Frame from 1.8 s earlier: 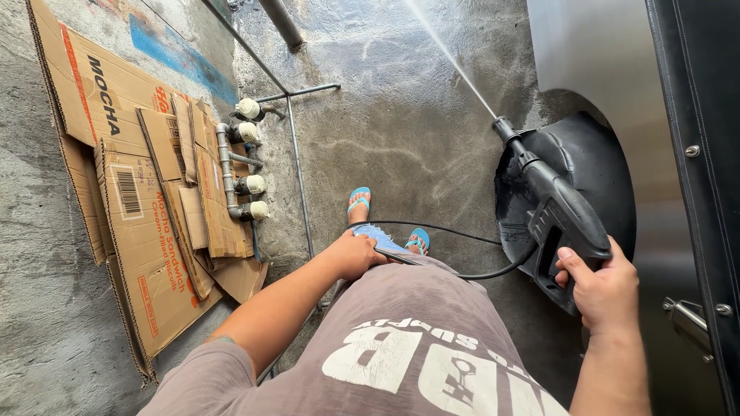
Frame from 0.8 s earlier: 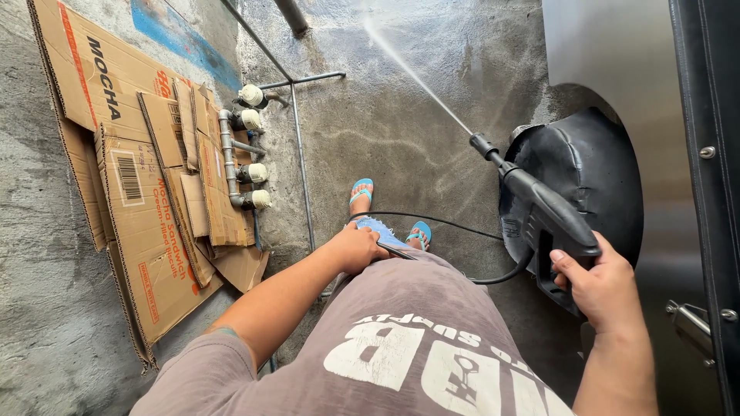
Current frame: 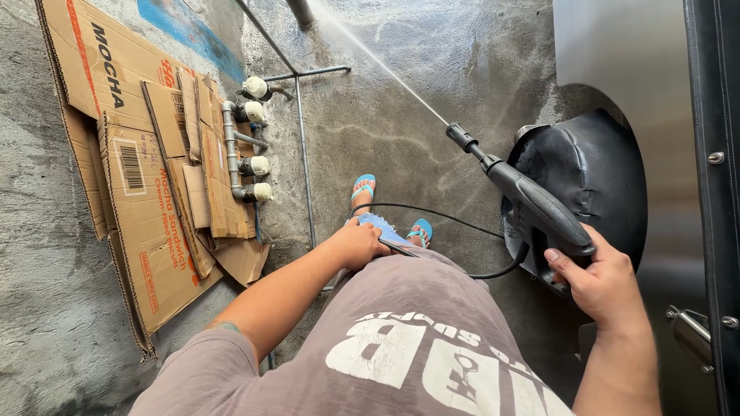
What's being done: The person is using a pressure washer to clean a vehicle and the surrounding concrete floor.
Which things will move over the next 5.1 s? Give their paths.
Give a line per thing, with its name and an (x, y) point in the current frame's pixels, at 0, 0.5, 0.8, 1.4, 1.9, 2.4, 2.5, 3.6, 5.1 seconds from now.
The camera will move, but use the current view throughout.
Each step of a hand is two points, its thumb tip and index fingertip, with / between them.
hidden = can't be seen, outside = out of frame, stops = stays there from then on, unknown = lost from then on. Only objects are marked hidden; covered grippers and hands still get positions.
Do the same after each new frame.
black pressure washer gun: (532, 203) (536, 205) (538, 203) (536, 202) (445, 195) (385, 181) (369, 175) (329, 132) (321, 98)
black pressure washer hose: (445, 269) (445, 269) (443, 267) (443, 267) (408, 205) (373, 205) (364, 202) (344, 180) (348, 181)
left hand: (370, 256)/(390, 257) (371, 255)/(390, 257) (371, 254)/(390, 257) (372, 256)/(391, 258) (356, 261)/(376, 259) (330, 257)/(345, 255) (324, 253)/(338, 251) (296, 221)/(306, 219) (291, 213)/(301, 218)
right hand: (548, 252)/(554, 228) (550, 254)/(560, 228) (550, 253)/(560, 227) (551, 252)/(560, 226) (473, 248)/(481, 205) (412, 231)/(417, 189) (395, 226)/(399, 183) (346, 179)/(355, 139) (337, 147)/(346, 108)

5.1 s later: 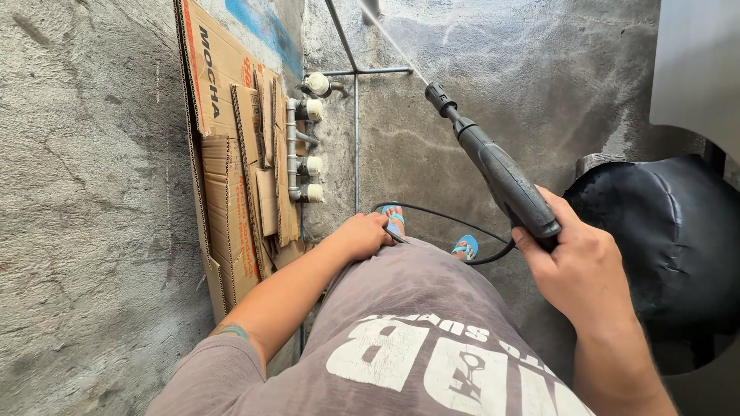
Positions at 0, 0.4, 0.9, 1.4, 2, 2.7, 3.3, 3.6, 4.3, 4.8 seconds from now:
black pressure washer gun: (499, 171) (495, 176) (475, 196) (421, 193) (405, 178) (598, 169) outside outside outside outside
black pressure washer hose: (445, 217) (449, 217) (434, 217) (397, 207) (388, 203) (482, 200) (588, 150) (596, 136) (557, 68) (543, 44)
left hand: (382, 244)/(390, 249) (385, 247)/(391, 251) (385, 253)/(392, 256) (376, 253)/(381, 257) (366, 245)/(373, 249) (419, 226)/(426, 232) (542, 178)/(564, 167) (549, 159)/(572, 144) (539, 71)/(551, 74) (529, 43)/(534, 49)
right hand: (515, 228)/(531, 188) (510, 237)/(528, 192) (487, 255)/(505, 208) (442, 267)/(448, 202) (425, 248)/(435, 186) (612, 221)/(632, 177) outside outside outside outside

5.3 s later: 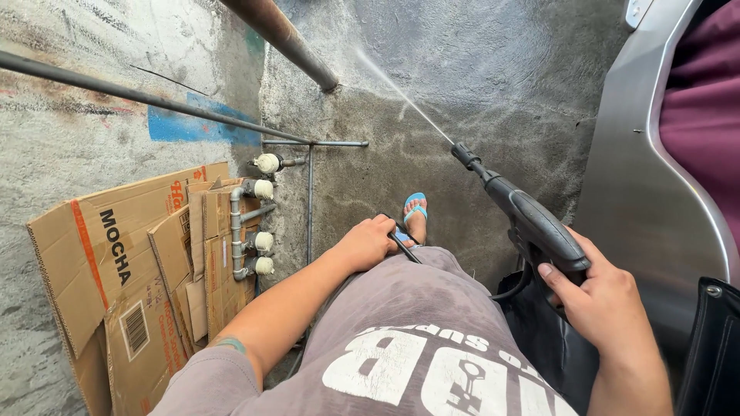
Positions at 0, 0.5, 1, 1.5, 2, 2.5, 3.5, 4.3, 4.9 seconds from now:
black pressure washer gun: (526, 215) (529, 233) (577, 278) (594, 335) (568, 362) (610, 369) (605, 335) (550, 247) (509, 197)
black pressure washer hose: (407, 251) (408, 252) (421, 277) (462, 308) (464, 332) (472, 342) (464, 329) (413, 282) (397, 244)
left hand: (391, 252)/(396, 254) (396, 252)/(412, 253) (408, 276)/(426, 277) (419, 322)/(435, 321) (418, 349)/(435, 348) (419, 351)/(439, 351) (403, 338)/(419, 336) (388, 281)/(411, 281) (375, 244)/(401, 242)
right hand: (542, 268)/(557, 228) (548, 282)/(564, 244) (580, 334)/(592, 310) (589, 391)/(598, 365) (578, 415)/(584, 385) outside/(618, 407) (598, 383)/(606, 373) (556, 301)/(568, 269) (528, 244)/(538, 206)

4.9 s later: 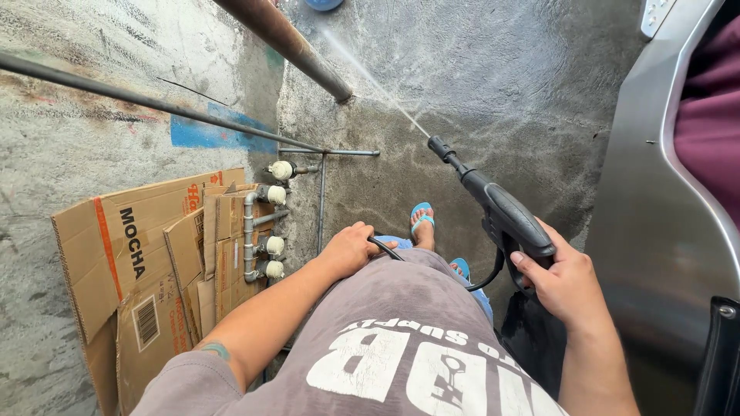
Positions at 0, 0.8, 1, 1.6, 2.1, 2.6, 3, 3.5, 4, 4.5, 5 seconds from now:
black pressure washer gun: (497, 208) (515, 165) (520, 154) (530, 150) (545, 184) (536, 203) (568, 214) (575, 223) (609, 236) (580, 212) (592, 188)
black pressure washer hose: (391, 252) (391, 241) (398, 240) (439, 250) (405, 244) (400, 246) (402, 247) (395, 240) (412, 245) (400, 238) (456, 260)
left hand: (369, 251)/(395, 250) (362, 240)/(380, 239) (365, 237)/(382, 238) (367, 236)/(391, 234) (369, 237)/(391, 237) (373, 240)/(396, 240) (374, 240)/(399, 239) (376, 239)/(402, 241) (383, 238)/(403, 237) (382, 238)/(408, 233) (378, 239)/(398, 232)
right hand: (514, 255)/(526, 218) (521, 214)/(537, 183) (525, 202)/(542, 168) (533, 202)/(554, 167) (535, 233)/(558, 203) (533, 253)/(552, 223) (558, 263)/(572, 251) (578, 268)/(587, 260) (596, 283)/(605, 278) (576, 257)/(584, 250) (587, 234)/(598, 227)

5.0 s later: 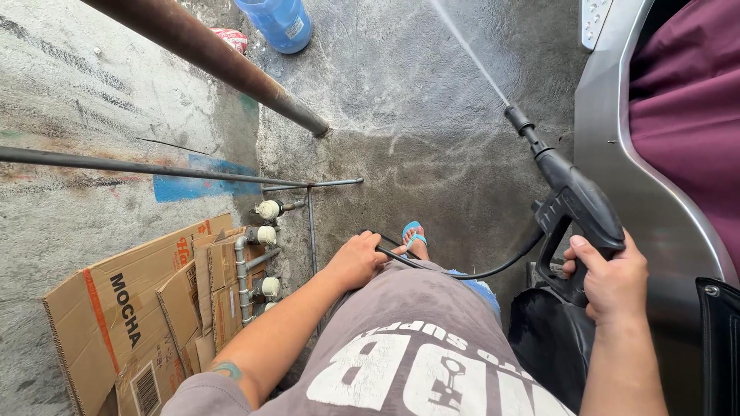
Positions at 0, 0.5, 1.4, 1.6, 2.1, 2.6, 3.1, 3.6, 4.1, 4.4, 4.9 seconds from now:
black pressure washer gun: (575, 193) (609, 189) (598, 156) (612, 135) (648, 42) outside outside outside outside outside outside
black pressure washer hose: (460, 276) (466, 262) (462, 252) (466, 239) (497, 181) (537, 121) (539, 135) (550, 130) (555, 125) (558, 119) (564, 125)
left hand: (381, 266)/(400, 256) (386, 265)/(399, 253) (382, 262)/(395, 248) (388, 258)/(396, 249) (419, 206)/(424, 196) (458, 156)/(461, 146) (454, 158)/(455, 155) (460, 152)/(462, 151) (466, 149)/(470, 148) (469, 143)/(473, 142) (467, 147)/(471, 148)
right hand: (578, 236)/(587, 227) (589, 233)/(603, 225) (575, 202)/(588, 195) (587, 187)/(605, 176) (622, 98)/(640, 81) (685, 0)/outside (669, 15)/outside (686, 23)/(699, 7) (692, 14)/outside (697, 9)/outside (693, 17)/(704, 3)

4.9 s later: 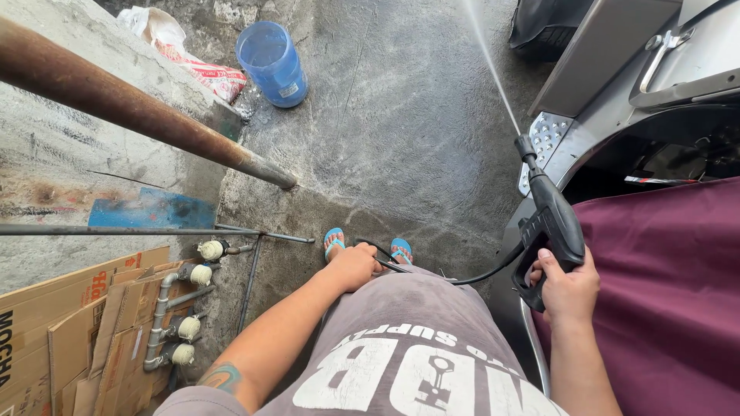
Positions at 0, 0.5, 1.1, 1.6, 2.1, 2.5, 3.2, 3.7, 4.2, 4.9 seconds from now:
black pressure washer gun: (553, 216) (550, 225) (549, 213) (560, 206) (559, 198) (546, 196) (529, 203) (528, 209) (519, 207) (407, 234)
black pressure washer hose: (456, 283) (460, 290) (458, 284) (456, 279) (456, 278) (456, 278) (459, 284) (464, 289) (462, 290) (354, 255)
left hand: (374, 277)/(379, 277) (374, 281)/(381, 277) (373, 280)/(380, 276) (376, 277)/(380, 279) (378, 278)/(385, 280) (378, 277)/(383, 279) (375, 279)/(380, 278) (378, 283)/(383, 279) (377, 285)/(381, 281) (422, 306)/(399, 235)
right hand: (542, 250)/(552, 240) (547, 264)/(556, 253) (545, 253)/(555, 243) (551, 246)/(559, 239) (552, 239)/(563, 229) (545, 235)/(555, 223) (531, 242)/(541, 223) (529, 249)/(538, 225) (523, 247)/(536, 220) (421, 299)/(455, 234)

